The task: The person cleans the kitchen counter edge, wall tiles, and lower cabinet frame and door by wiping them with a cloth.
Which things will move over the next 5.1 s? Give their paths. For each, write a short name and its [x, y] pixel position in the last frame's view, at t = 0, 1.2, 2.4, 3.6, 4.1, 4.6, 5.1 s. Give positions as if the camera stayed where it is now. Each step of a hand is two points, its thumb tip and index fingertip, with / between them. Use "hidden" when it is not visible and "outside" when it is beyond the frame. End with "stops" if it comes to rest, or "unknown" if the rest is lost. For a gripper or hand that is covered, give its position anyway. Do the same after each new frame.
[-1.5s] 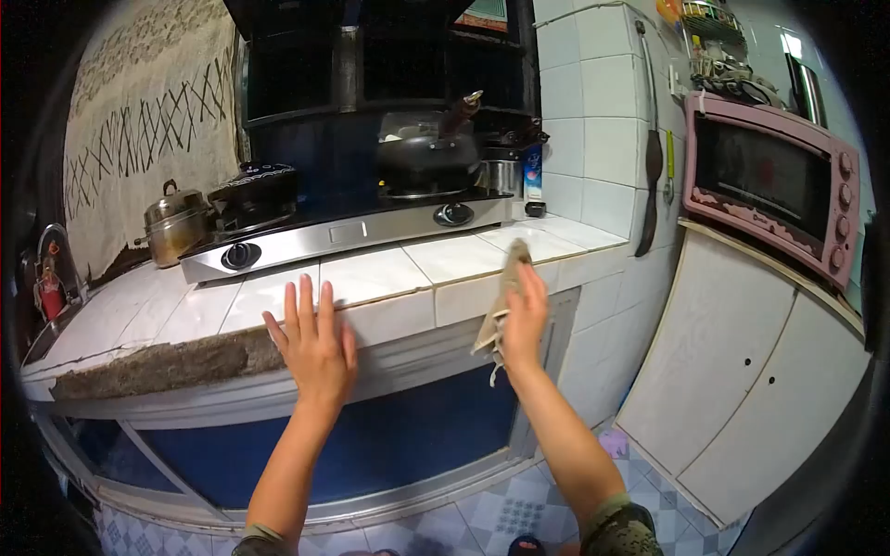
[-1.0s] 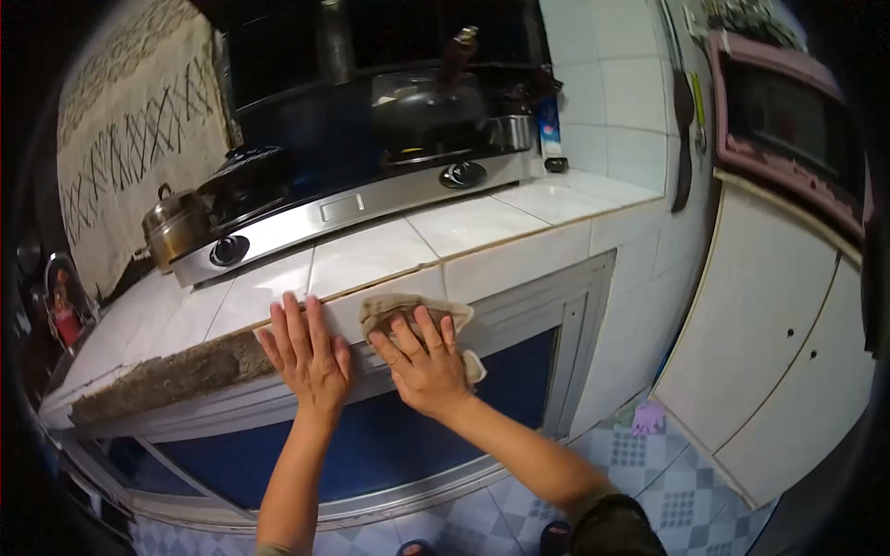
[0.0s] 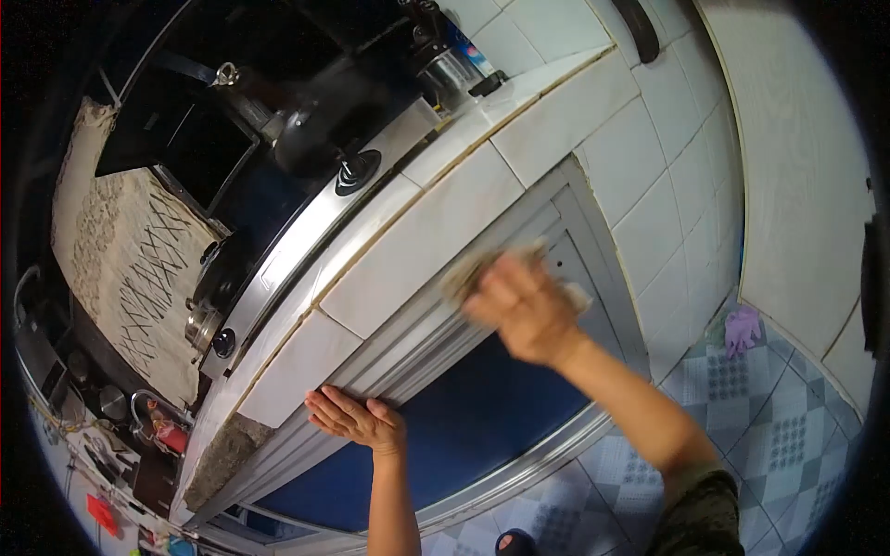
beige cleaning cloth: [503, 274] [467, 353] [591, 308] [602, 251] stops
left hand: [369, 399]/[323, 387] [376, 398]/[324, 387] [373, 397]/[326, 387] [541, 289]/[541, 287] [541, 313]/[545, 315] [557, 290]/[548, 282] [551, 283]/[546, 286]
right hand: [495, 316]/[470, 298] [454, 390]/[429, 381] [584, 340]/[569, 322] [592, 279]/[585, 256] [596, 285]/[585, 262] stops

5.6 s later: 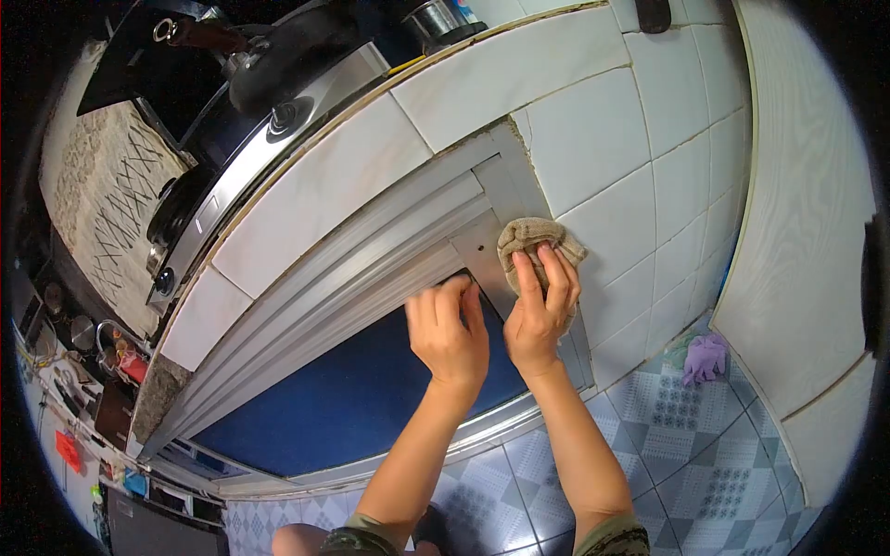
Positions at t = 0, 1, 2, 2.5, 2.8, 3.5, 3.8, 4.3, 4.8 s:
left hand: [478, 288]/[467, 288] [460, 272]/[452, 264] [456, 285]/[457, 288] [462, 270]/[459, 270] [458, 269]/[460, 267] [467, 272]/[460, 267] [460, 273]/[461, 274] [470, 276]/[459, 264] [459, 268]/[457, 267]

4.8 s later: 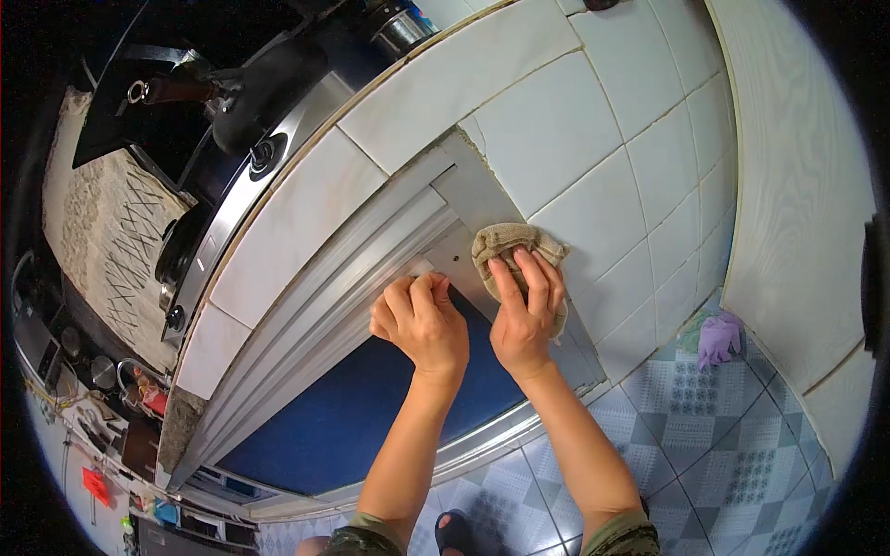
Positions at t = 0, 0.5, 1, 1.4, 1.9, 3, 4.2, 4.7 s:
beige cleaning cloth: [517, 253] [517, 253] [517, 254] [517, 254] [518, 254] [518, 256] [449, 318] [399, 457]
left hand: [439, 280]/[436, 279] [437, 293]/[440, 293] [442, 277]/[447, 281] [439, 294]/[449, 295] [445, 293]/[438, 292] [445, 300]/[444, 299] [372, 460]/[366, 446] [358, 484]/[346, 464]
right hand: [504, 287]/[493, 261] [504, 288]/[492, 262] [503, 288]/[492, 261] [503, 289]/[493, 261] [502, 288]/[493, 262] [507, 291]/[496, 263] [450, 351]/[443, 327] [417, 454]/[387, 450]

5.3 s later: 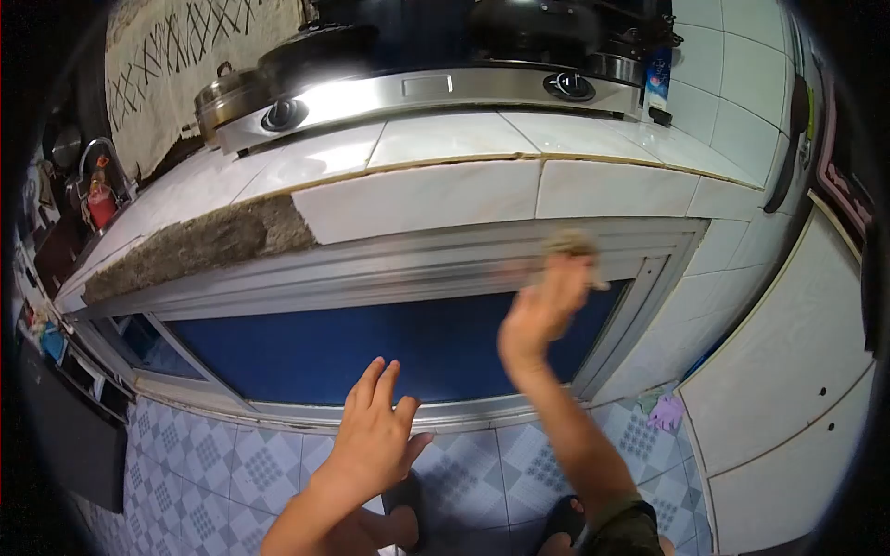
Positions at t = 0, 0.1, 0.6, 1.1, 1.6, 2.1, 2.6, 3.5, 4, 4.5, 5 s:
beige cleaning cloth: [573, 254] [452, 289] [623, 275] [494, 273] [279, 274] [467, 223] [500, 243] [415, 280] [648, 270] [682, 259] [668, 281]
left hand: [427, 438]/[412, 407] [427, 442]/[412, 411] [409, 450]/[390, 420] [422, 479]/[434, 466] [453, 491]/[453, 470] [430, 400]/[412, 358] [364, 321]/[317, 284] [381, 331]/[332, 291] [388, 331]/[345, 294] [575, 289]/[616, 270] [593, 261]/[634, 251]
right hand: [531, 289]/[561, 251] [425, 323]/[409, 296] [614, 309]/[607, 278] outside [187, 324]/[180, 310] [438, 263]/[406, 245] [473, 281]/[483, 238] [398, 326]/[369, 297] [632, 299]/[624, 271] [667, 275]/[674, 250] [643, 300]/[665, 271]

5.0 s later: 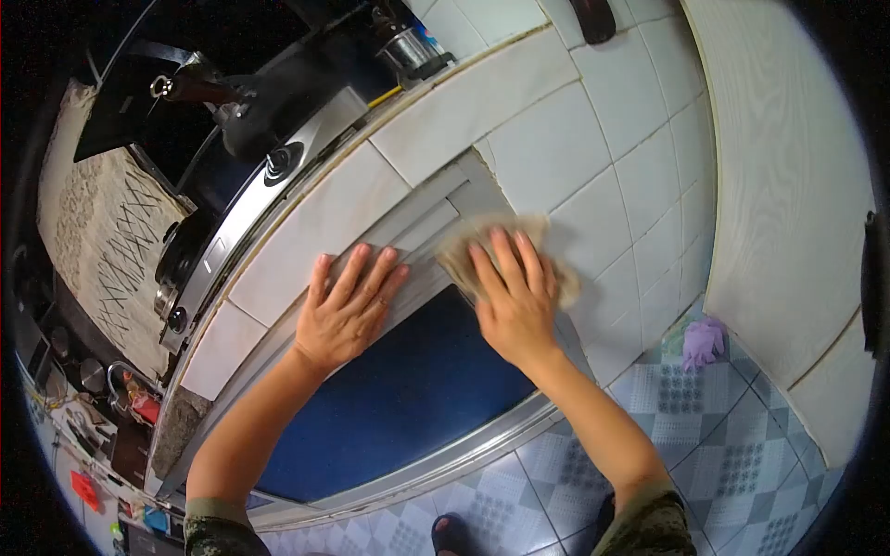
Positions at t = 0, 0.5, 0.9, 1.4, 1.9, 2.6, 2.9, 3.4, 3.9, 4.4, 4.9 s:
beige cleaning cloth: [503, 253] [569, 359] [534, 294] [575, 384] [536, 338] [575, 396] [555, 364] [550, 331] [568, 387] [571, 366] [561, 361]
right hand: [487, 295]/[478, 251] [550, 385]/[550, 360] [506, 333]/[503, 293] [557, 416]/[559, 388] [503, 374]/[508, 338] [559, 427]/[562, 399] [519, 392]/[533, 361] [515, 347]/[520, 322] [552, 396]/[582, 376] [563, 385]/[574, 359] [562, 366]/[573, 341]

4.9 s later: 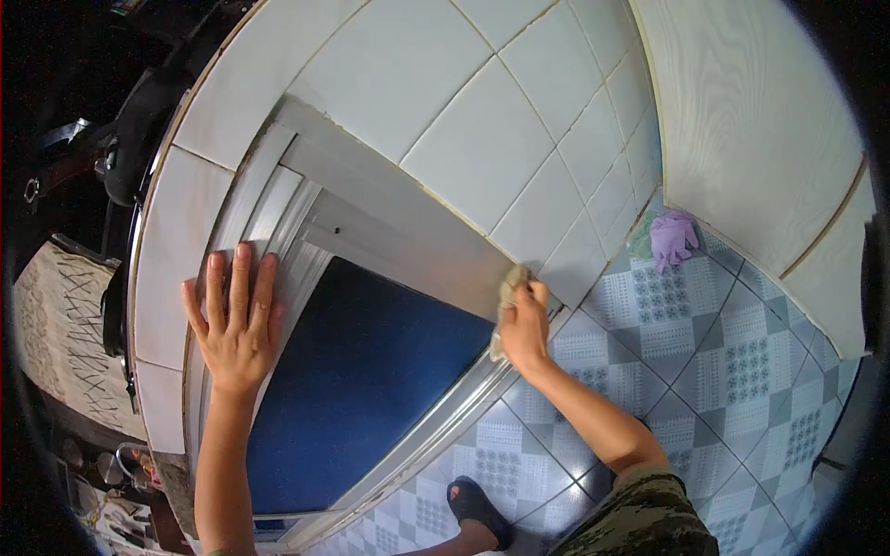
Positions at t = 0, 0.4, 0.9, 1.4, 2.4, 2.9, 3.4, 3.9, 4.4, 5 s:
beige cleaning cloth: [510, 299] [522, 292] [484, 289] [483, 281] [480, 278] [503, 302] [410, 119] [559, 237] [366, 37] [577, 201]
right hand: [512, 305]/[518, 272] [522, 312]/[529, 283] [481, 294]/[509, 259] [473, 301]/[471, 270] [470, 297]/[468, 262] [500, 327]/[506, 293] [383, 156]/[373, 100] [547, 263]/[550, 227] [347, 76]/[308, 43] [562, 225]/[576, 190]

